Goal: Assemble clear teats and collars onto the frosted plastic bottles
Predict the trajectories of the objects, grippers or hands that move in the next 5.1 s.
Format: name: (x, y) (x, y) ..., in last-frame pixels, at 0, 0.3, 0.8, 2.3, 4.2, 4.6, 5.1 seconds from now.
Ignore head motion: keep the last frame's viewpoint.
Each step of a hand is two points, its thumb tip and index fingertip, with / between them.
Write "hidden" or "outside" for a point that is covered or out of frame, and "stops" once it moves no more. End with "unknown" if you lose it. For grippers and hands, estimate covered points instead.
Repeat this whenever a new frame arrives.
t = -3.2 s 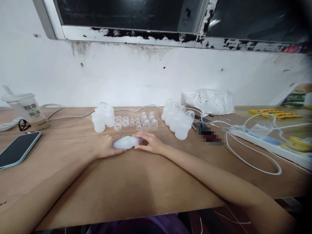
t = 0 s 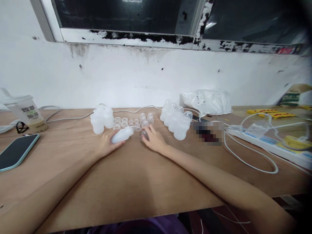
frosted plastic bottle: (120, 136) (120, 135) (121, 136) (125, 141) (160, 118) stops
clear collar with teat: (130, 131) (130, 131) (131, 131) (135, 136) hidden hidden hidden
clear dome bottle cap: (145, 135) (139, 135) (143, 130) (140, 135) hidden (163, 106) (163, 106)
left hand: (124, 141)/(121, 131) (124, 141)/(121, 131) (124, 141)/(121, 131) (127, 146)/(125, 134) (133, 151)/(135, 147) (132, 153)/(136, 142) (131, 156)/(135, 140)
right hand: (144, 136)/(144, 130) (140, 136)/(140, 130) (146, 127)/(144, 127) (140, 140)/(141, 131) (159, 110)/(159, 104) (139, 124)/(137, 112) (137, 154)/(133, 141)

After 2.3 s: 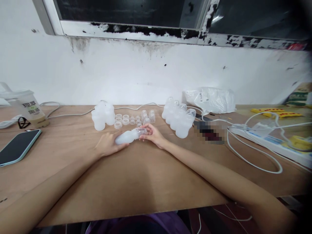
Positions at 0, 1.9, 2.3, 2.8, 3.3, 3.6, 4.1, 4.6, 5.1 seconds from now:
frosted plastic bottle: (126, 138) (161, 115) stops
clear dome bottle cap: (141, 132) hidden (165, 103) stops
clear collar ring: (118, 125) (118, 125) (118, 125) (118, 125) (118, 125) (118, 124) (124, 129) (128, 136) (125, 131)
clear silicone teat: (139, 125) (139, 125) (139, 125) (139, 125) (139, 125) (140, 125) (137, 132) (139, 136) (143, 126)
left hand: (128, 143)/(126, 131) (134, 148)/(136, 144) (133, 150)/(137, 139) (132, 153)/(136, 137) (131, 153)/(136, 138) (127, 134)/(125, 124) (127, 135)/(130, 130) (131, 139)/(133, 129) (129, 134)/(127, 127)
right hand: (141, 137)/(143, 129) (161, 107)/(161, 101) (141, 121)/(139, 109) (138, 151)/(134, 138) (138, 151)/(134, 139) (139, 128)/(140, 118) (137, 128)/(136, 130) (137, 137)/(138, 135) (143, 127)/(143, 124)

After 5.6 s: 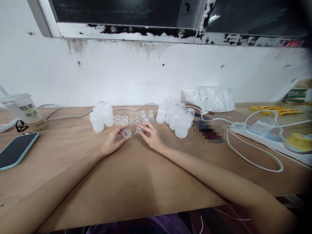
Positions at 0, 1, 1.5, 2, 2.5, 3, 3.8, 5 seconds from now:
clear collar ring: (127, 134) (132, 138) (133, 140) stops
clear silicone teat: (138, 130) (134, 137) (133, 139) stops
left hand: (128, 138)/(128, 127) (134, 143)/(135, 132) (130, 140)/(130, 139) (132, 141)/(131, 140) (132, 140)/(131, 140) (131, 145)/(131, 142) (132, 144)/(131, 142) (131, 140)/(131, 139)
right hand: (141, 132)/(135, 125) (135, 135)/(133, 134) (136, 140)/(135, 138) (135, 142)/(134, 138) (136, 141)/(134, 138) (134, 145)/(133, 140) (134, 144)/(132, 139) (135, 139)/(131, 138)

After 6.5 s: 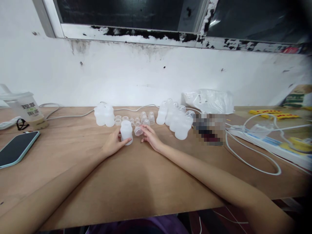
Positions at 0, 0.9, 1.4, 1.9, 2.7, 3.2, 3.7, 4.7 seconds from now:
clear collar ring: (138, 131) (138, 137) (138, 136) (138, 139) (140, 139) (139, 137) (139, 135) (132, 127)
clear silicone teat: (140, 130) (141, 136) (141, 136) (142, 139) hidden hidden hidden (136, 126)
frosted plastic bottle: (126, 133) (126, 137) (126, 138) (126, 140) (128, 141) (128, 138) (130, 136) (122, 131)
clear dome bottle cap: (146, 123) (146, 123) (146, 123) (146, 123) (146, 123) (146, 123) (146, 123) (144, 132)
left hand: (130, 139)/(127, 128) (127, 143)/(126, 131) (127, 144)/(127, 132) (128, 146)/(130, 133) (130, 146)/(131, 133) (129, 145)/(130, 132) (127, 141)/(130, 130) (126, 135)/(124, 127)
right hand: (141, 127)/(140, 127) (140, 140)/(135, 134) (140, 141)/(136, 135) (139, 144)/(135, 134) (140, 136)/(140, 140) (137, 137)/(139, 137) (138, 129)/(139, 136) (141, 136)/(140, 128)

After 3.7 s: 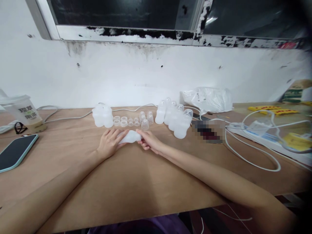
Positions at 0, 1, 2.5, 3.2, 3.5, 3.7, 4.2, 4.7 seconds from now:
clear collar ring: (138, 136) (131, 128) (132, 129) (135, 134) (138, 131) (146, 121) hidden hidden
frosted plastic bottle: (128, 137) (121, 132) (122, 133) (125, 137) (128, 140) (140, 130) (161, 120) (162, 120)
clear dome bottle cap: (145, 124) (143, 133) (140, 127) (141, 132) (142, 128) (149, 114) (164, 106) (165, 105)
left hand: (126, 142)/(128, 131) (125, 136)/(122, 128) (125, 138)/(123, 127) (128, 142)/(127, 133) (132, 138)/(132, 138) (133, 139)/(132, 132) (128, 137)/(129, 136) (128, 138)/(130, 137)
right hand: (137, 129)/(138, 137) (140, 136)/(139, 128) (142, 129)/(142, 123) (140, 137)/(136, 128) (142, 132)/(137, 126) (148, 117)/(145, 112) (162, 110)/(164, 104) (162, 109)/(164, 102)

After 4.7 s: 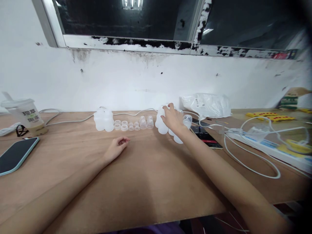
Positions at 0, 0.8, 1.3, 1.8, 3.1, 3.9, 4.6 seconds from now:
clear collar ring: (124, 127) (124, 127) (124, 128) (124, 133) (128, 138) (129, 140) (131, 140)
clear silicone teat: (137, 127) (137, 127) (137, 128) (135, 135) (136, 134) (131, 139) (131, 138)
left hand: (128, 142)/(130, 141) (129, 153)/(132, 140) (125, 139)/(128, 132) (125, 136)/(126, 136) (129, 143)/(127, 134) (131, 145)/(132, 133) (129, 140)/(131, 136)

